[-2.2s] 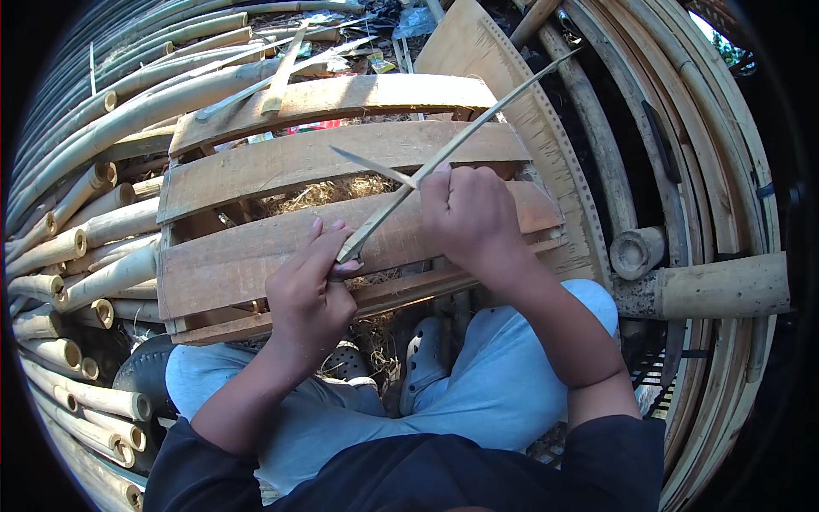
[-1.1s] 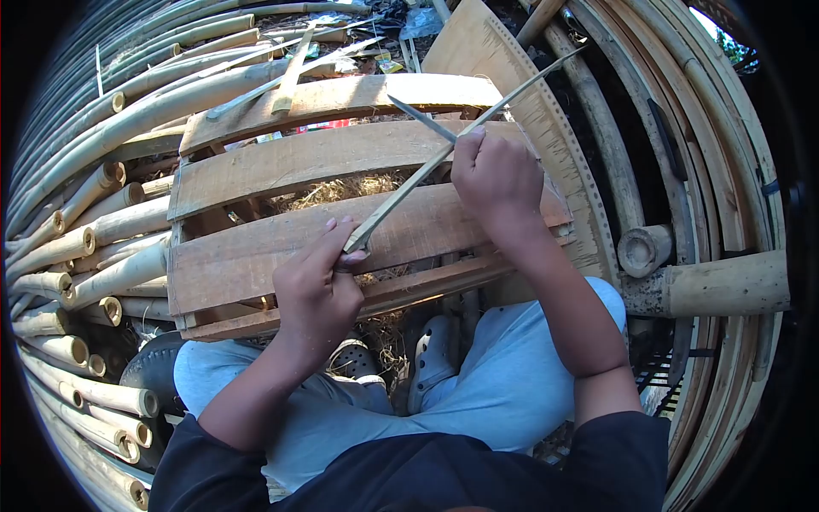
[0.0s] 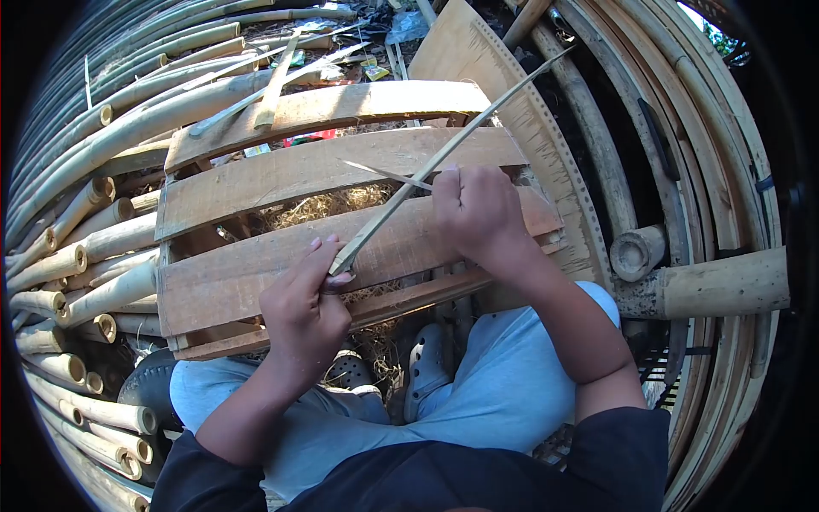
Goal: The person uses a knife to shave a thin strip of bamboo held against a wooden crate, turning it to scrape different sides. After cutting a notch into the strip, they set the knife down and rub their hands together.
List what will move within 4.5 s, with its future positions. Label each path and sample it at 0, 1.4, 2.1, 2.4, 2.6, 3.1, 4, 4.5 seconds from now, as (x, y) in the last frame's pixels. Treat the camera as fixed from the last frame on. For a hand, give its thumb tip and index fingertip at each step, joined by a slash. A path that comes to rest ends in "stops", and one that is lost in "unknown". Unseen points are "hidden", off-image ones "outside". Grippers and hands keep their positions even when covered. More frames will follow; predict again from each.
thin bamboo strip: (444, 151) (429, 146) (434, 147) (432, 149) (440, 145) (445, 140) (455, 130) (458, 147)
knife with pink handle: (424, 186) (407, 184) (453, 124) (466, 115) (444, 134) (485, 110) (522, 96) (524, 116)
right hand: (446, 169)/(454, 196) (424, 169)/(434, 195) (473, 127)/(474, 162) (483, 121)/(486, 151) (469, 129)/(473, 154) (501, 104)/(502, 132) (533, 91)/(532, 113) (535, 115)/(532, 139)

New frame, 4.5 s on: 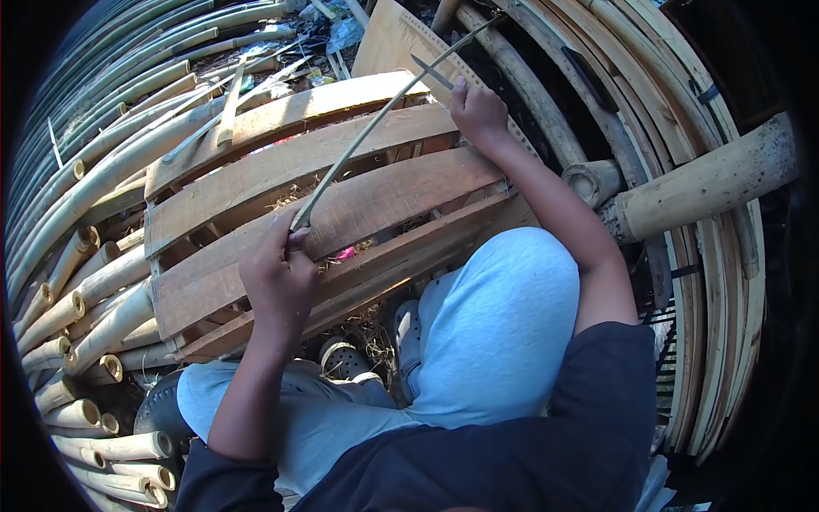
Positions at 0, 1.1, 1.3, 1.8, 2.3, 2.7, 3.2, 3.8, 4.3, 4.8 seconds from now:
thin bamboo strip: (380, 116) (398, 116) (407, 118) (350, 112) (343, 116) (334, 114) (338, 117) (336, 115) (342, 111) (342, 110)
knife with pink handle: (449, 86) (423, 14) (423, 19) (358, 86) (349, 144) (339, 154) (382, 98) (415, 74) (417, 68) (401, 95)
left hand: (294, 238)/(299, 205) (333, 227)/(326, 188) (339, 229)/(334, 193) (262, 213)/(255, 204) (267, 217)/(265, 208) (266, 219)/(262, 205) (268, 223)/(265, 206) (264, 221)/(262, 204) stops
right hand: (458, 82)/(463, 104) (436, 1)/(446, 21) (434, 5)/(446, 21) (362, 84)/(376, 114) (360, 125)/(376, 154) (352, 134)/(376, 157) (393, 90)/(409, 114) (420, 70)/(431, 91) (426, 62)/(440, 80) (417, 74)/(429, 90)

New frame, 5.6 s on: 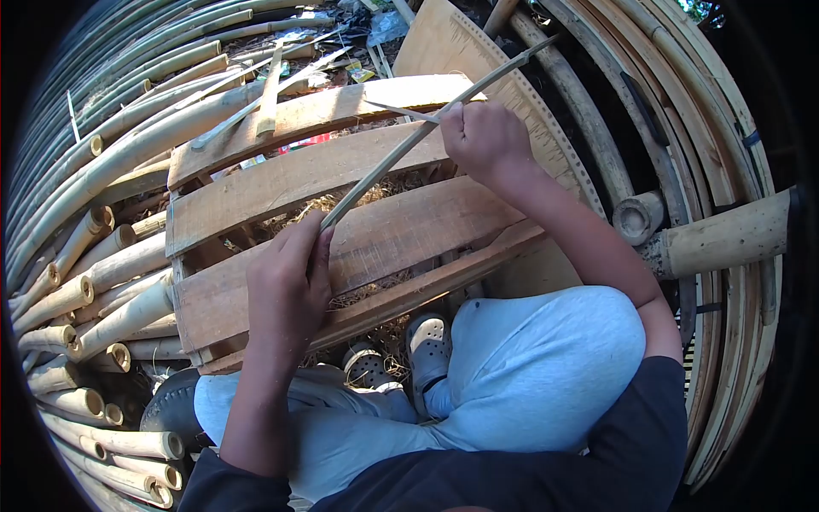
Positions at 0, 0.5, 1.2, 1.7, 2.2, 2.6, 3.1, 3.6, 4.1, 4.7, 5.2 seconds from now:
thin bamboo strip: (429, 127) (431, 128) (438, 136) (432, 136) (428, 139) (421, 130) (424, 124) (424, 129) (408, 140) (434, 142) (422, 154)
knife with pink handle: (431, 119) (450, 120) (447, 111) (448, 116) (471, 95) (515, 80) (458, 110) (503, 66) (522, 127) (541, 68) (534, 41)
left hand: (327, 234)/(322, 215) (333, 238)/(327, 222) (342, 247)/(338, 231) (341, 246)/(335, 230) (341, 244)/(337, 226) (334, 238)/(329, 218) (330, 228)/(324, 209) (335, 238)/(329, 217) (332, 247)/(327, 234) (341, 257)/(337, 241) (334, 262)/(329, 249)
right hand: (448, 112)/(460, 134) (475, 110)/(486, 136) (465, 101)/(477, 122) (461, 100)/(472, 121) (486, 88)/(497, 112) (514, 85)/(519, 107) (472, 99)/(484, 119) (502, 64)/(513, 83) (530, 126)/(535, 138) (535, 71)/(553, 82) (525, 36)/(550, 44)

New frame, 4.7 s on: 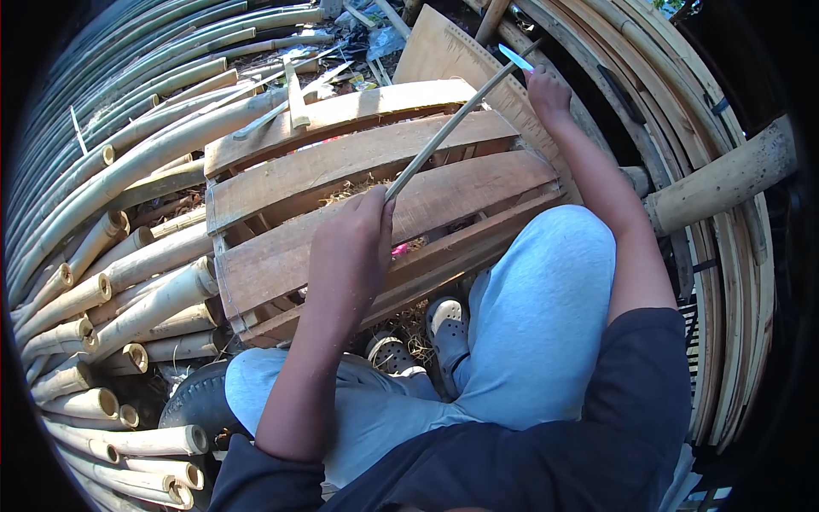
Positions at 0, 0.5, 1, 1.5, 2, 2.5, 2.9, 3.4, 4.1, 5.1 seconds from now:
thin bamboo strip: (458, 116) (452, 123) (456, 119) (479, 114) (475, 110) (491, 112) (505, 112) (519, 122) (527, 126) (514, 142)
knife with pink handle: (529, 68) (520, 45) (516, 33) (503, 94) (525, 97) (503, 109) (472, 154) (494, 154) (523, 118) (466, 198)
left hand: (390, 207)/(385, 197) (386, 208)/(380, 201) (384, 211)/(378, 201) (414, 238)/(405, 195) (410, 236)/(394, 211) (428, 228)/(421, 194) (446, 227)/(441, 187) (468, 234)/(463, 196) (484, 215)/(475, 208) (476, 229)/(466, 199)
right hand: (523, 70)/(539, 79) (513, 41)/(534, 47) (517, 29)/(529, 52) (508, 97)/(492, 116) (537, 101)/(517, 114) (509, 116)/(493, 128) (486, 159)/(482, 174) (504, 156)/(505, 170) (534, 126)/(529, 132) (492, 190)/(502, 191)

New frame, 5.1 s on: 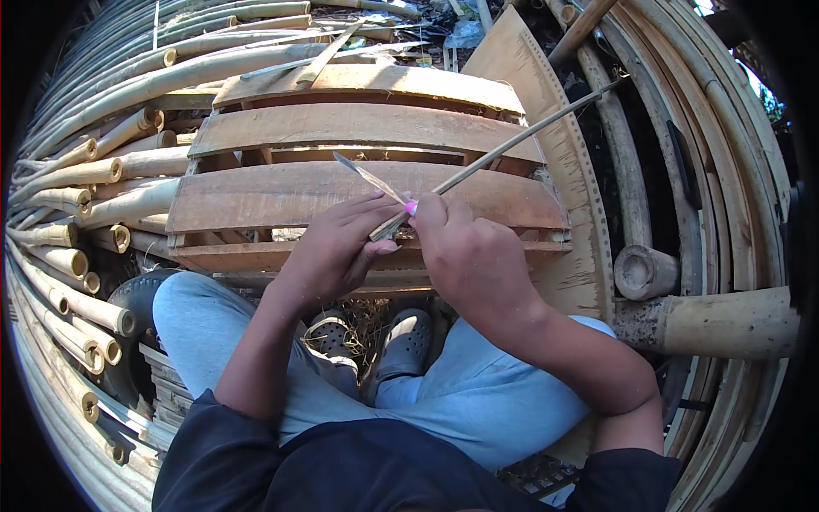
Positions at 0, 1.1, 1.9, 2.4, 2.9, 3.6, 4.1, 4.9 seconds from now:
knife with pink handle: (404, 202) (402, 196) (412, 219) (453, 173) (490, 142) (508, 132) (449, 174) (489, 143)
left hand: (397, 242)/(407, 204) (375, 219)/(380, 209) (395, 260)/(403, 220) (393, 246)/(403, 210) (388, 250)/(399, 205) (388, 245)/(394, 207) (393, 251)/(401, 210) (391, 253)/(400, 210)
right hand: (442, 205)/(455, 211) (425, 206)/(444, 210) (436, 199)/(452, 232) (475, 163)/(485, 202) (506, 141)/(512, 178) (523, 132)/(526, 166) (492, 151)/(500, 182) (507, 138)/(514, 171)

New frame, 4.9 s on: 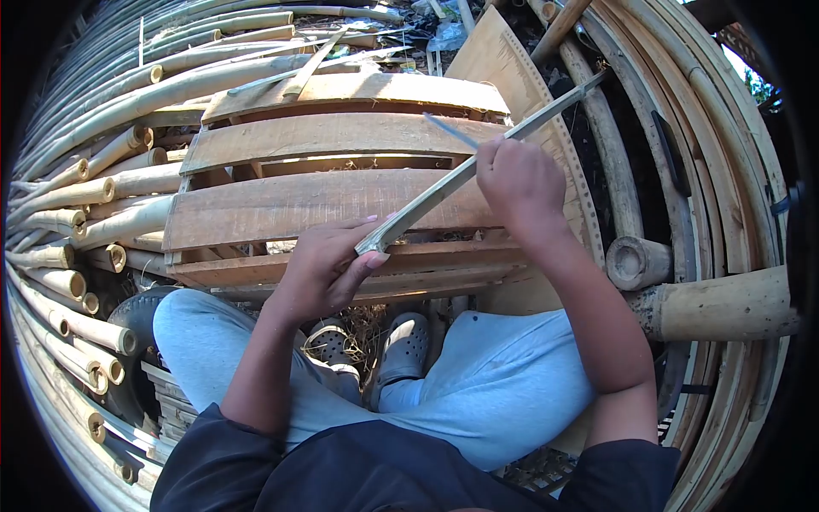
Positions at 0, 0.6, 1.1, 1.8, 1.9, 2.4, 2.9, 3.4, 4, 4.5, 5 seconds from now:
knife with pink handle: (475, 146) (422, 195) (462, 156) (494, 142) (482, 158) (508, 128) (530, 117) (529, 120) (497, 133) (423, 200) (465, 192)
left hand: (384, 259)/(390, 218) (386, 262)/(394, 220) (383, 260)/(388, 221) (377, 256)/(379, 221) (377, 258)/(380, 221) (374, 255)/(374, 224) (369, 252)/(370, 222) (373, 257)/(376, 222) (379, 260)/(381, 221) (393, 272)/(399, 225) (396, 277)/(397, 230)
right hand: (492, 140)/(501, 172) (446, 182)/(464, 212) (484, 143)/(492, 170) (527, 134)/(531, 163) (503, 147)/(513, 174) (529, 127)/(531, 153) (547, 114)/(548, 141) (538, 118)/(539, 146) (514, 133)/(520, 162) (460, 181)/(476, 212) (475, 175)/(485, 205)

